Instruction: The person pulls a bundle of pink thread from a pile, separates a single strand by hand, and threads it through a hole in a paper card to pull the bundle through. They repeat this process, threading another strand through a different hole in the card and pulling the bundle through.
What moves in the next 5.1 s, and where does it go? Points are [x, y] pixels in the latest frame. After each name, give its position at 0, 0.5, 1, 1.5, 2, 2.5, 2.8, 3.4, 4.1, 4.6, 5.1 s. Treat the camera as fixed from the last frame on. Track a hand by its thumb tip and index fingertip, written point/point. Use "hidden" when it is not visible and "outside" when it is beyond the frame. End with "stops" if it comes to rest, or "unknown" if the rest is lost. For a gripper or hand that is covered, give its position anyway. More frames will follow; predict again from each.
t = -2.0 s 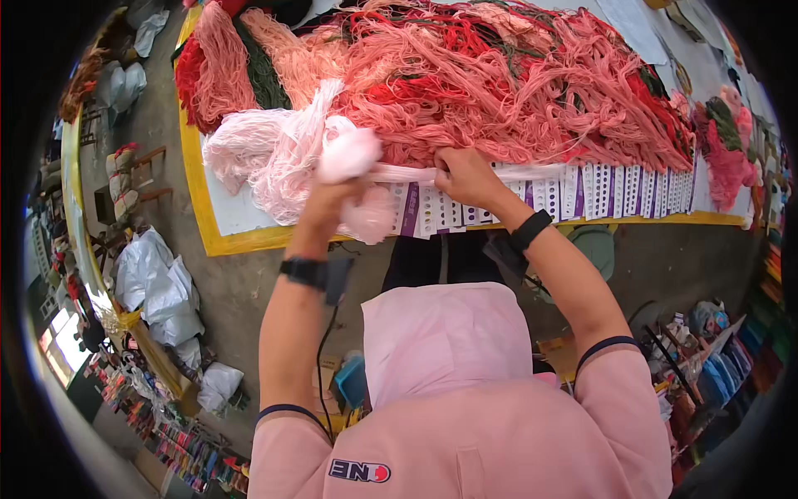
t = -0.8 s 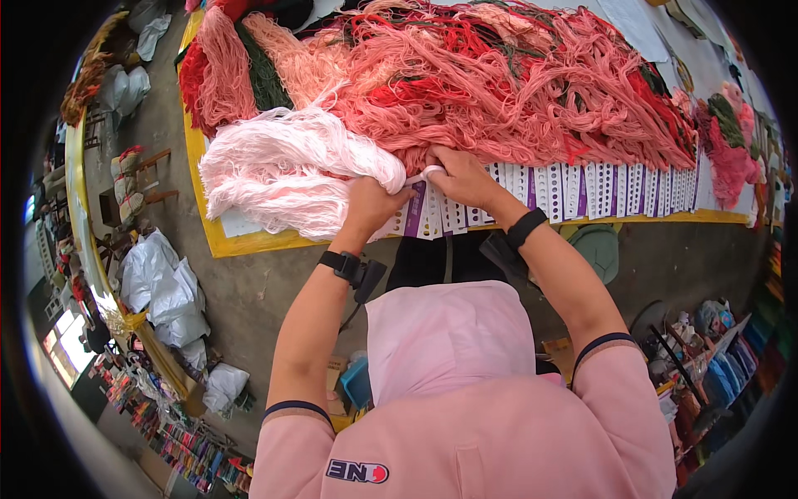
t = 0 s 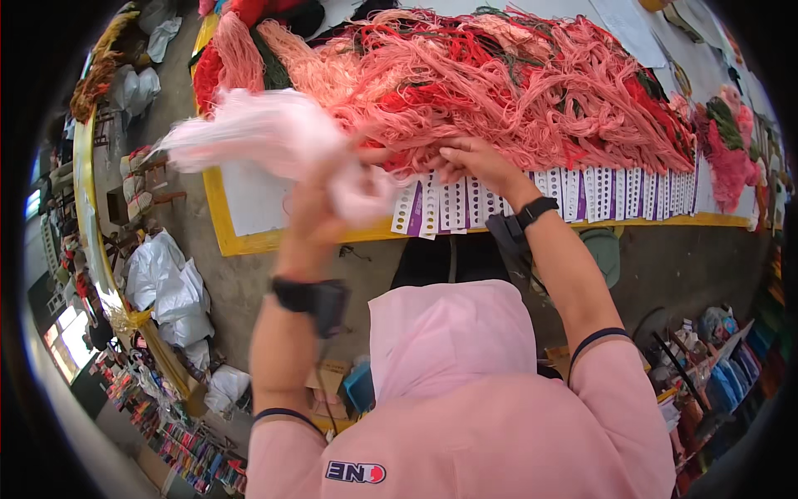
pale pink thread bundle: [284, 137] [326, 147] [324, 151] [305, 153] [298, 146] [294, 145] [294, 141] [297, 140] [300, 144] stops
left hand: [338, 145]/[365, 130] [385, 172]/[415, 157] [403, 187]/[412, 167] [409, 193]/[411, 158] [408, 195]/[409, 153] [408, 194]/[411, 153] [408, 184]/[411, 152] [386, 165]/[403, 144] [402, 193]/[408, 156] [401, 190]/[403, 159] [389, 184]/[405, 159]
right hand: [445, 153]/[433, 154] [425, 195]/[423, 199] [438, 197]/[435, 202] [436, 195]/[432, 206] [440, 175]/[439, 187] [428, 175]/[428, 187] [426, 177]/[426, 188] [424, 186]/[423, 189] [419, 202]/[421, 207] [410, 206]/[411, 208] [406, 208]/[403, 204]

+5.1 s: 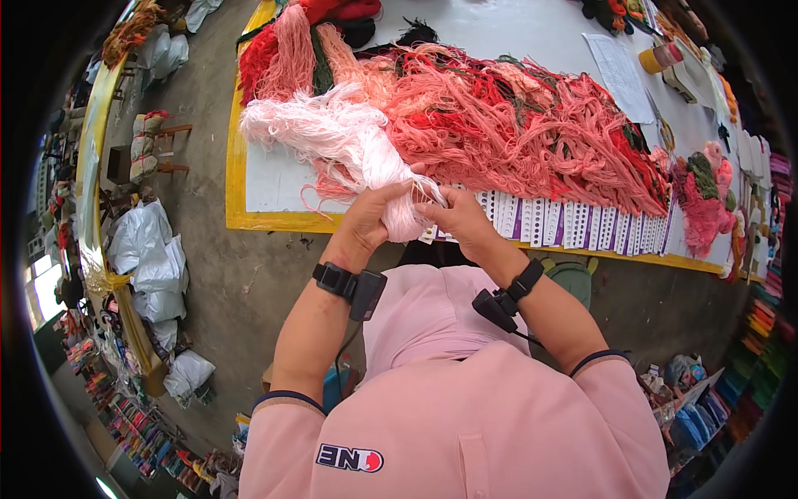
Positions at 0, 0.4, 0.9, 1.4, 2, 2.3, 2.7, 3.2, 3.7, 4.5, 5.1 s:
pale pink thread bundle: [344, 140] [345, 140] [346, 140] [348, 140] [348, 140] [350, 141] [351, 141] [330, 151] [282, 154] [343, 162] [346, 160]
left hand: [410, 182]/[423, 168] [407, 180]/[421, 167] [403, 176]/[424, 166] [406, 176]/[425, 169] [407, 177]/[427, 170] [421, 197]/[428, 172] [421, 201]/[427, 176] [273, 154]/[292, 141] [146, 157]/[140, 153] [441, 206]/[437, 205] [435, 193]/[432, 193]
right hand: [420, 205]/[416, 203] [424, 209]/[418, 202] [418, 200]/[413, 195] [431, 202]/[426, 203] [423, 204]/[416, 199] [424, 208]/[417, 199] [432, 209]/[424, 200] [480, 202]/[479, 210] [688, 210]/[692, 209] [459, 197]/[464, 197] [454, 193]/[459, 191]

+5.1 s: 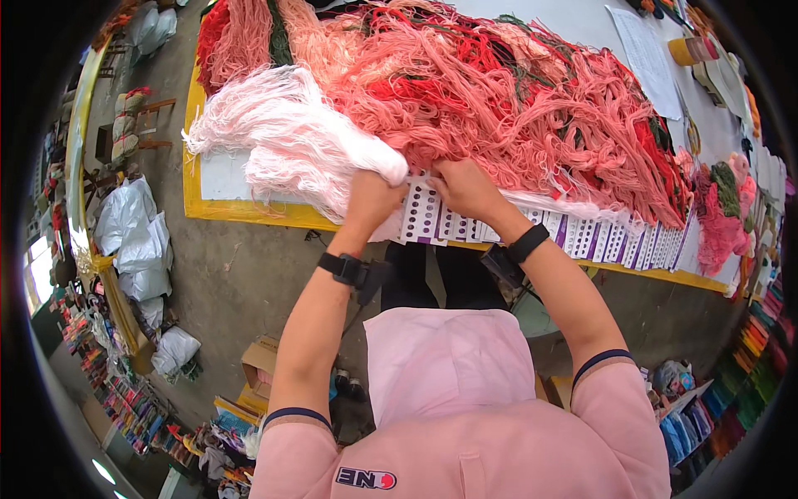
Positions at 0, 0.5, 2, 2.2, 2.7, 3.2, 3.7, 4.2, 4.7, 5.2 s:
pale pink thread bundle: [299, 140] [301, 137] [296, 144] [298, 145] [294, 141] [212, 128] [308, 121] [300, 118] stops
left hand: [408, 180]/[404, 180] [403, 178]/[398, 174] [392, 185]/[393, 175] [395, 183]/[398, 171] [380, 178]/[380, 176] [129, 78]/[140, 68] [392, 153]/[421, 153] [409, 191]/[422, 166] stops
right hand: [431, 182]/[438, 179] [431, 192]/[437, 177] [423, 189]/[427, 178] [425, 189]/[428, 179] [422, 193]/[426, 174] [434, 194]/[435, 181] [408, 194]/[407, 192] [436, 188]/[429, 199] [421, 198]/[420, 205] [424, 198]/[423, 202]

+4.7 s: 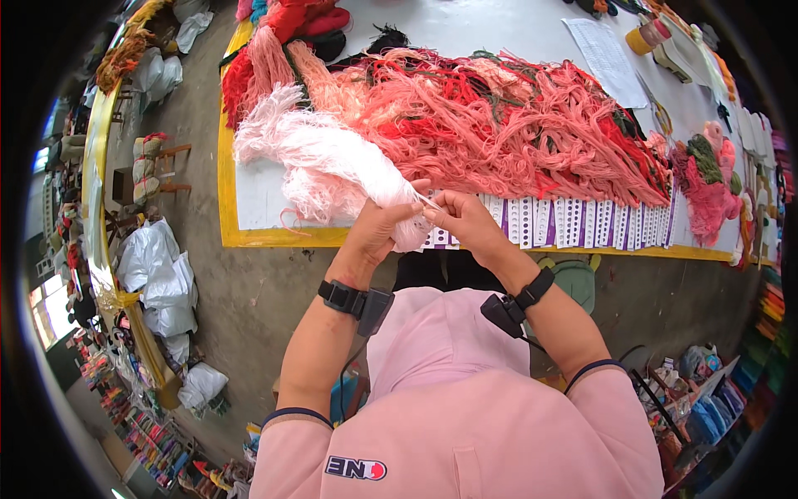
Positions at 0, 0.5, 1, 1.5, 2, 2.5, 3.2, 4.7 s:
left hand: [420, 204]/[425, 183] [420, 205]/[426, 187] [402, 186]/[426, 184] [413, 208]/[421, 190] [419, 212]/[423, 191] [416, 211]/[422, 191] [410, 200]/[420, 189] [404, 201]/[420, 187]
right hand: [429, 207]/[429, 214] [432, 208]/[431, 211] [421, 214]/[419, 211] [428, 213]/[426, 215] [428, 214]/[427, 219] [419, 230]/[419, 224] [424, 224]/[420, 220] [426, 224]/[418, 217]

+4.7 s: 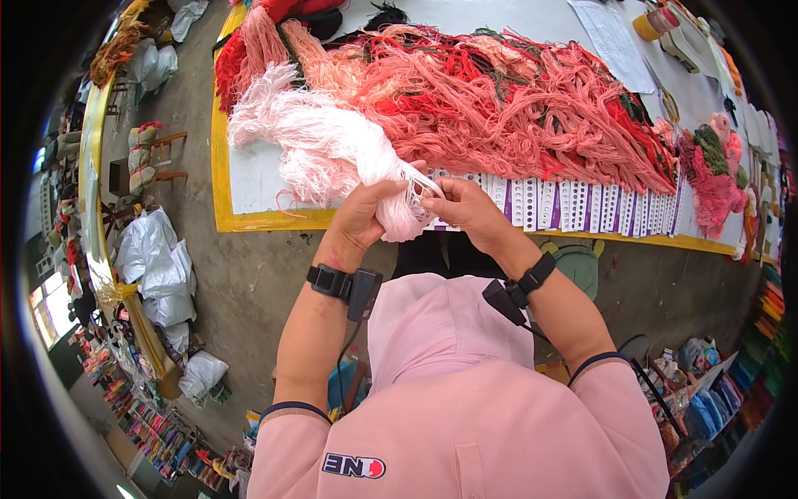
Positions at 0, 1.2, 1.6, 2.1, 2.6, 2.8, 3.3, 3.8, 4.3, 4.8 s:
pale pink thread bundle: [329, 140] [331, 138] [332, 139] [333, 139] [332, 138] [333, 139] [294, 150] [264, 163] [334, 144] [335, 143]
left hand: [403, 179]/[420, 166] [421, 199]/[419, 158] [414, 196]/[419, 161] [417, 194]/[421, 163] [422, 200]/[415, 161] [424, 201]/[419, 171] [224, 155]/[237, 134] [126, 179]/[123, 185] [429, 170]/[431, 172] [434, 185]/[434, 180]
right hand: [425, 204]/[417, 197] [436, 197]/[431, 197] [438, 197]/[432, 198] [438, 198]/[430, 197] [434, 195]/[427, 192] [427, 194]/[424, 193] [487, 184]/[487, 195] [718, 210]/[721, 208] [459, 181]/[466, 180] [452, 178]/[455, 178]

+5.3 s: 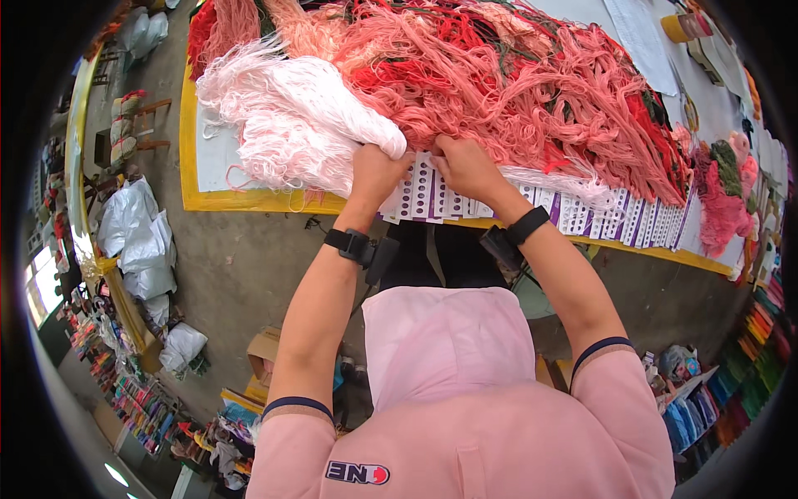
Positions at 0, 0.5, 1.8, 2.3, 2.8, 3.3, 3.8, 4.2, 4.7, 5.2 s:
pale pink thread bundle: [302, 119] [307, 117] [289, 130] [300, 137] [235, 127] [305, 131] [301, 129] [299, 131] [295, 134] [292, 135]
left hand: [412, 159]/[403, 162] [404, 156]/[405, 154] [382, 160]/[384, 152] [403, 169]/[405, 164] [201, 94]/[214, 83] [403, 138]/[432, 137] [400, 131]/[435, 135] [393, 128]/[431, 131] [415, 171]/[430, 140] [413, 168]/[429, 137]
right hand: [435, 160]/[441, 154] [435, 166]/[441, 152] [428, 162]/[426, 153] [429, 162]/[433, 151] [446, 130]/[439, 123] [428, 173]/[427, 177] [435, 181]/[433, 182] [449, 162]/[449, 170] [436, 182]/[435, 184] [433, 171]/[431, 179]

